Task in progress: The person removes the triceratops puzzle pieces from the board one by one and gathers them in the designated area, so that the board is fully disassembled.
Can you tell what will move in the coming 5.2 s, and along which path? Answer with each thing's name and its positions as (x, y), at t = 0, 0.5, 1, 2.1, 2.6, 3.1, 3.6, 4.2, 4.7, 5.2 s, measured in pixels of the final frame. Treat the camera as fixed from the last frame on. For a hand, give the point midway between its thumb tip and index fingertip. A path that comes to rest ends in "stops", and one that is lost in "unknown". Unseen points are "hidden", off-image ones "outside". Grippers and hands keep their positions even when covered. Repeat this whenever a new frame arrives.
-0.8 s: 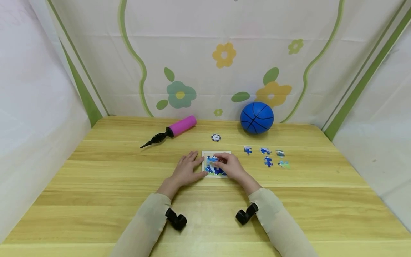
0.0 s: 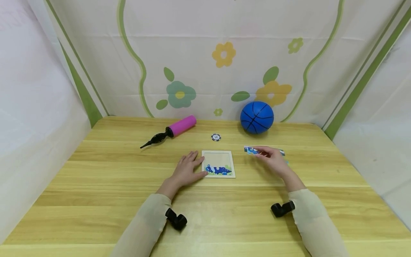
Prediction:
light blue puzzle piece: (252, 151) (254, 158) (251, 160) stops
blue and green puzzle corner piece: (228, 170) (228, 170) (228, 170) (228, 170) (228, 170) (228, 171) (228, 170) (229, 171) (227, 169) (258, 163)
right hand: (255, 152) (257, 159) (254, 160) (233, 167) (229, 173) (229, 174) (228, 173) (229, 172) (230, 171) (261, 164)

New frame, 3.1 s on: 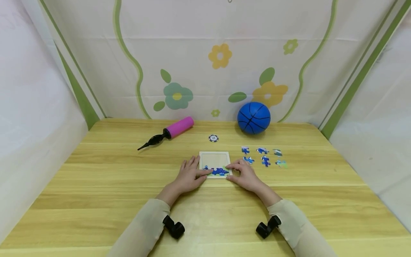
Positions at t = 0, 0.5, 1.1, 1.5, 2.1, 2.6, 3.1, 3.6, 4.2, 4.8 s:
blue and green puzzle corner piece: (225, 171) (225, 171) (226, 171) (225, 169) (255, 163) (284, 171) (286, 177) stops
right hand: (226, 174) (226, 173) (227, 172) (228, 171) (258, 165) (289, 172) (291, 177) (291, 172) (253, 156) (221, 167)

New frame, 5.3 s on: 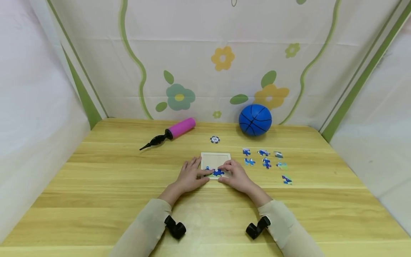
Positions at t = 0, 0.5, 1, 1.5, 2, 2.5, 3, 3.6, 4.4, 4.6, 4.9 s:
dark blue puzzle edge piece: (218, 173) (217, 173) (218, 172) (218, 172) (218, 172) (218, 171) (239, 164) (276, 171) (271, 176) stops
right hand: (218, 175) (218, 175) (218, 175) (219, 174) (218, 174) (220, 171) (242, 164) (280, 171) (275, 177) (275, 177) (271, 168)

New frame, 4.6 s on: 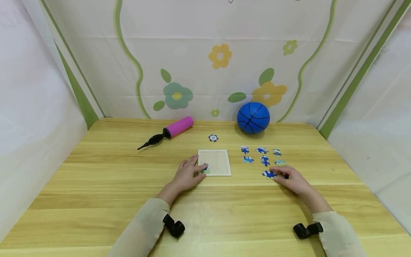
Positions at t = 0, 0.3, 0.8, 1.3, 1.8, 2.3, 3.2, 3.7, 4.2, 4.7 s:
blue and lime puzzle corner piece: (206, 169) (206, 169) (206, 169) (206, 169) (205, 169) (205, 168) (205, 168) (205, 168) (214, 165) (246, 161)
right hand: (273, 174) (270, 166) (233, 159) (212, 168) (209, 170) (208, 171) (207, 170) (207, 170) (216, 166) (249, 163)

